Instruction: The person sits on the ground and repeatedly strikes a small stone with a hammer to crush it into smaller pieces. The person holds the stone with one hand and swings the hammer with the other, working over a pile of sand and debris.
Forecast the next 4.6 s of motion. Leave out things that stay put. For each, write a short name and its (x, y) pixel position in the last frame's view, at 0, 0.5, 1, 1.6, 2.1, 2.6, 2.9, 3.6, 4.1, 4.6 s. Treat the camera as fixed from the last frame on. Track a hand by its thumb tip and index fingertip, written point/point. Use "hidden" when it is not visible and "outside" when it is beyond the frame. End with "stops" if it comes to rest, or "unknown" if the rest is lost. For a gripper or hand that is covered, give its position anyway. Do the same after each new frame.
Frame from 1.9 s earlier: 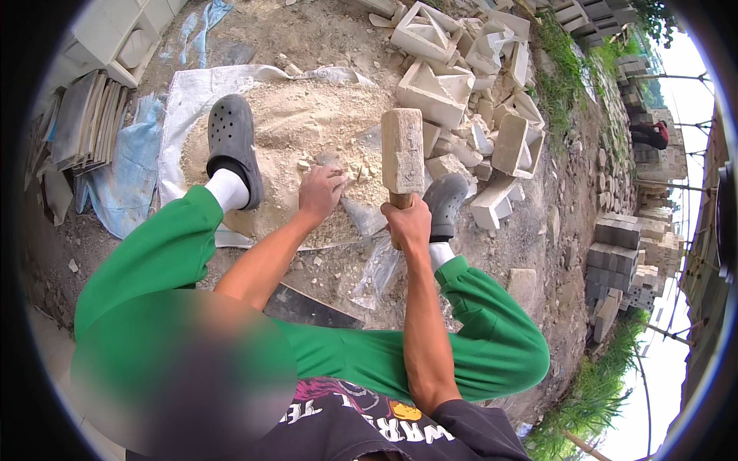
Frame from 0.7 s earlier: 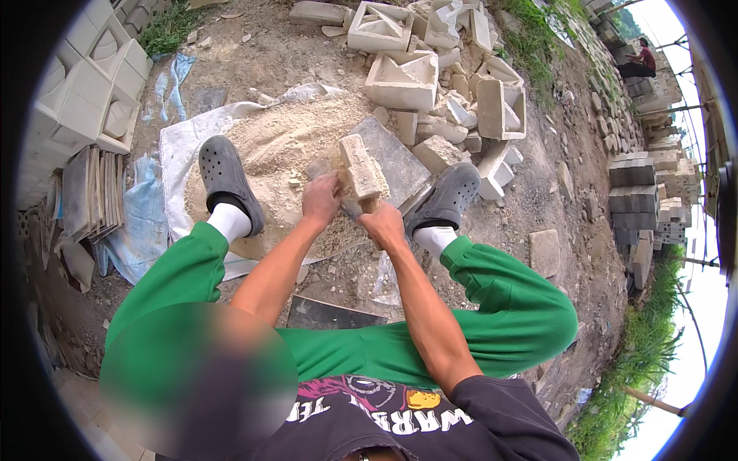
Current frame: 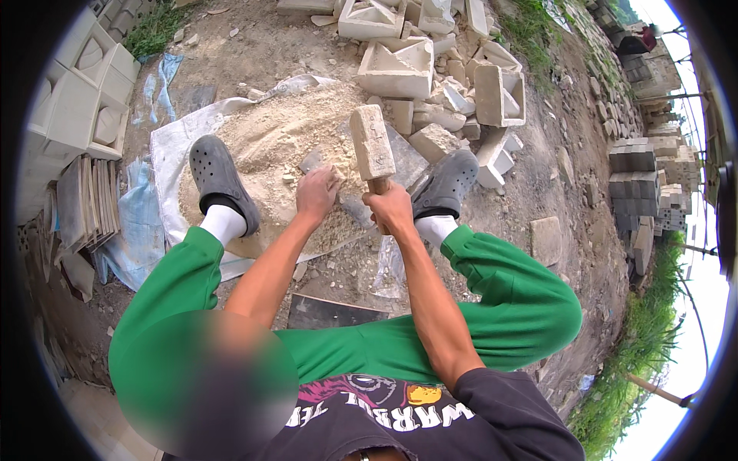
wooden mallet: (372, 146) (369, 154) (362, 164) (493, 183) (438, 216) (432, 188) (447, 201) (452, 197) (454, 207) (460, 209)
square grey tile slab: (367, 167) (367, 167) (367, 167) (367, 167) (367, 167) (366, 171) (362, 164) (360, 110) (365, 146) (382, 162)
left hand: (338, 185)/(332, 180) (338, 184)/(335, 178) (338, 184)/(332, 178) (342, 189)/(330, 165) (326, 190)/(312, 193) (347, 208)/(325, 203) (346, 190)/(351, 203) (302, 105)/(314, 108) (339, 155)/(323, 149) (368, 183)/(335, 168)
right hand: (367, 196)/(370, 195) (372, 204)/(379, 208) (362, 212)/(367, 215) (538, 234)/(542, 218) (493, 235)/(495, 223) (489, 211)/(486, 198) (501, 220)/(501, 206) (498, 230)/(510, 210) (499, 239)/(510, 218) (503, 242)/(513, 222)

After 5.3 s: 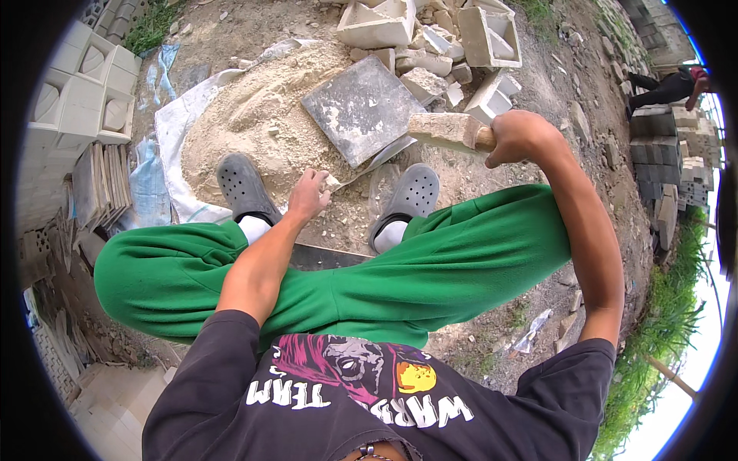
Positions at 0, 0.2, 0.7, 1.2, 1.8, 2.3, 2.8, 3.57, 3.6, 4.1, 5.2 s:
wooden mallet: (447, 131) (448, 136) (414, 74) (376, 104) (379, 86) (375, 92) (376, 86) (371, 106) (373, 101) (377, 103) (371, 108)
small pale stone chunk: (330, 182) (336, 139) (347, 113) (342, 113) (343, 116) (341, 113) (341, 112) (342, 118) stops
left hand: (327, 192)/(327, 175) (343, 148)/(335, 131) (348, 122)/(341, 113) (349, 122)/(344, 117) (348, 118)/(344, 114) (346, 118)/(342, 118) stops
right hand: (497, 167)/(506, 148) (498, 171)/(507, 155) (443, 120)/(456, 109) (375, 147)/(391, 141) (369, 124)/(382, 125) (365, 134)/(370, 139) (363, 127)/(369, 134) (364, 147)/(369, 151) (362, 144)/(367, 148) (368, 145)/(373, 149) (370, 148)/(378, 152)

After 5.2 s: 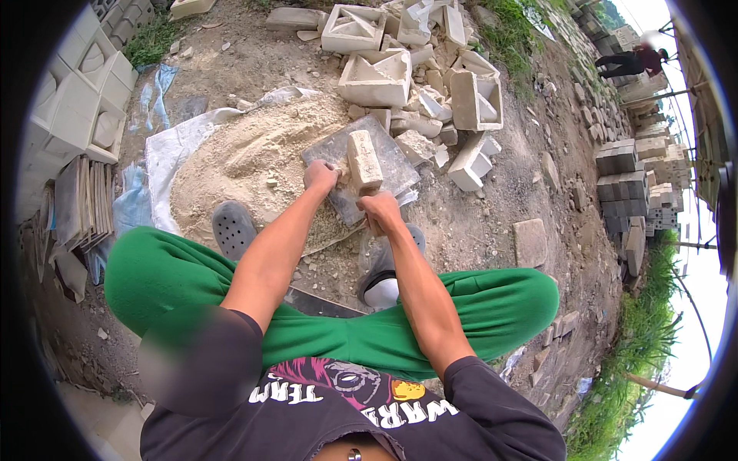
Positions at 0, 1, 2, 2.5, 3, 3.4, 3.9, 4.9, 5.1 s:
wooden mallet: (364, 164) (385, 130) (379, 140) (388, 151) (388, 167) (382, 139) (386, 139) (388, 137) (369, 152)
right hand: (362, 203)/(368, 206) (374, 174)/(377, 180) (364, 181)/(370, 188) (374, 189)/(377, 194) (373, 202)/(379, 207) (367, 178)/(371, 184) (371, 177)/(376, 186) (374, 178)/(377, 184) (363, 191)/(369, 193)

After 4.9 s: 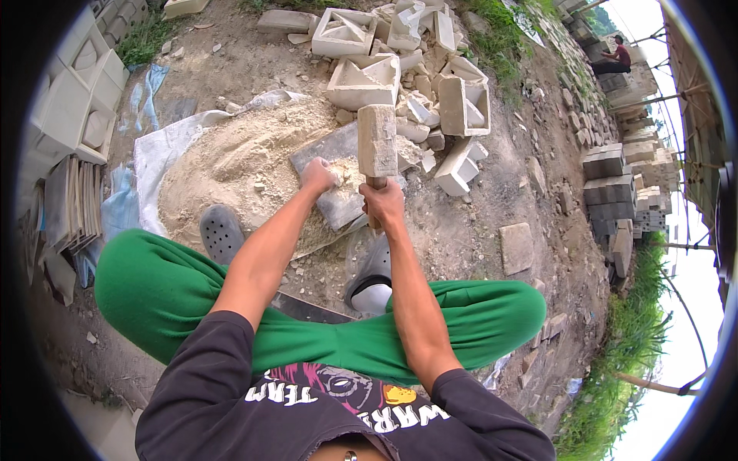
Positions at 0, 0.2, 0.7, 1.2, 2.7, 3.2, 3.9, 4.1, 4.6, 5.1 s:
wooden mallet: (377, 145) (358, 160) (353, 169) (365, 171) (381, 153) (381, 148) (370, 164) (382, 135) (383, 154) (362, 173)
right hand: (362, 187)/(365, 192) (351, 199)/(357, 201) (354, 206)/(362, 209) (359, 207)/(364, 212) (366, 195)/(369, 201) (361, 187)/(364, 194) (361, 202)/(366, 207) (365, 179)/(368, 185) (359, 191)/(363, 196) (350, 208)/(354, 210)

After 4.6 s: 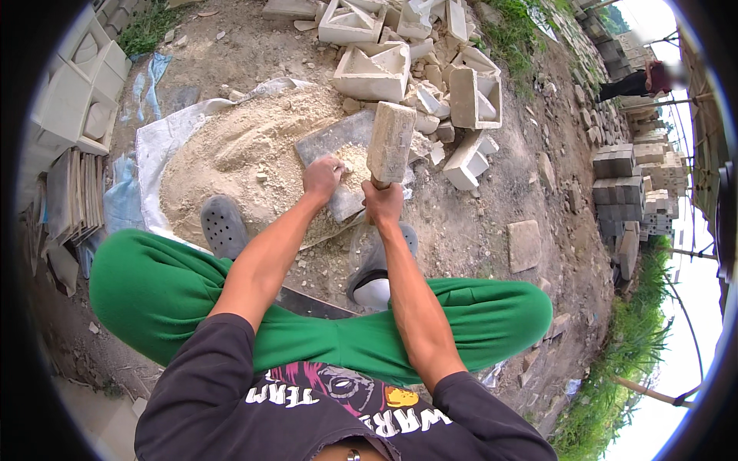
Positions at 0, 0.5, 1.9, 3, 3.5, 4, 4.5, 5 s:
wooden mallet: (391, 146) (369, 165) (368, 139) (369, 166) (372, 163) (373, 161) (367, 163) (382, 136)
right hand: (366, 184)/(369, 189) (356, 201)/(360, 203) (354, 184)/(359, 186) (362, 203)/(367, 208) (362, 204)/(366, 211) (362, 205)/(367, 205) (360, 207)/(365, 207) (366, 182)/(371, 185)

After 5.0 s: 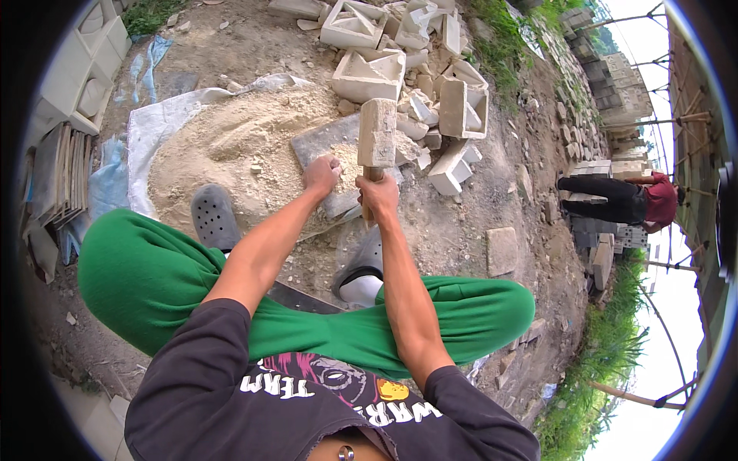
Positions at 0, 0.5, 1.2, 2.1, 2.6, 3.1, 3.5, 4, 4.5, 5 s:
wooden mallet: (377, 137) (341, 153) (372, 164) (367, 152) (363, 171) (364, 168) (366, 167) (388, 133) (362, 158) (383, 133)
tiny beige pebble: (255, 168) (255, 168) (255, 168) (255, 168) (255, 168) (255, 168) (255, 168) (255, 168) (259, 163) (272, 159)
left hand: (340, 169)/(338, 165) (319, 170)/(318, 166) (329, 173)/(329, 165) (321, 174)/(320, 169) (332, 176)/(327, 163) (332, 172)/(331, 168) (344, 170)/(345, 165) (307, 148)/(307, 144) (265, 169)/(260, 159) (279, 162)/(274, 152)
right hand: (358, 180)/(362, 183) (343, 195)/(351, 197) (354, 201)/(357, 208) (348, 191)/(355, 197) (353, 204)/(359, 207) (348, 206)/(353, 210) (353, 206)/(358, 209) (361, 176)/(367, 181) (345, 199)/(351, 199) (361, 177)/(366, 179)

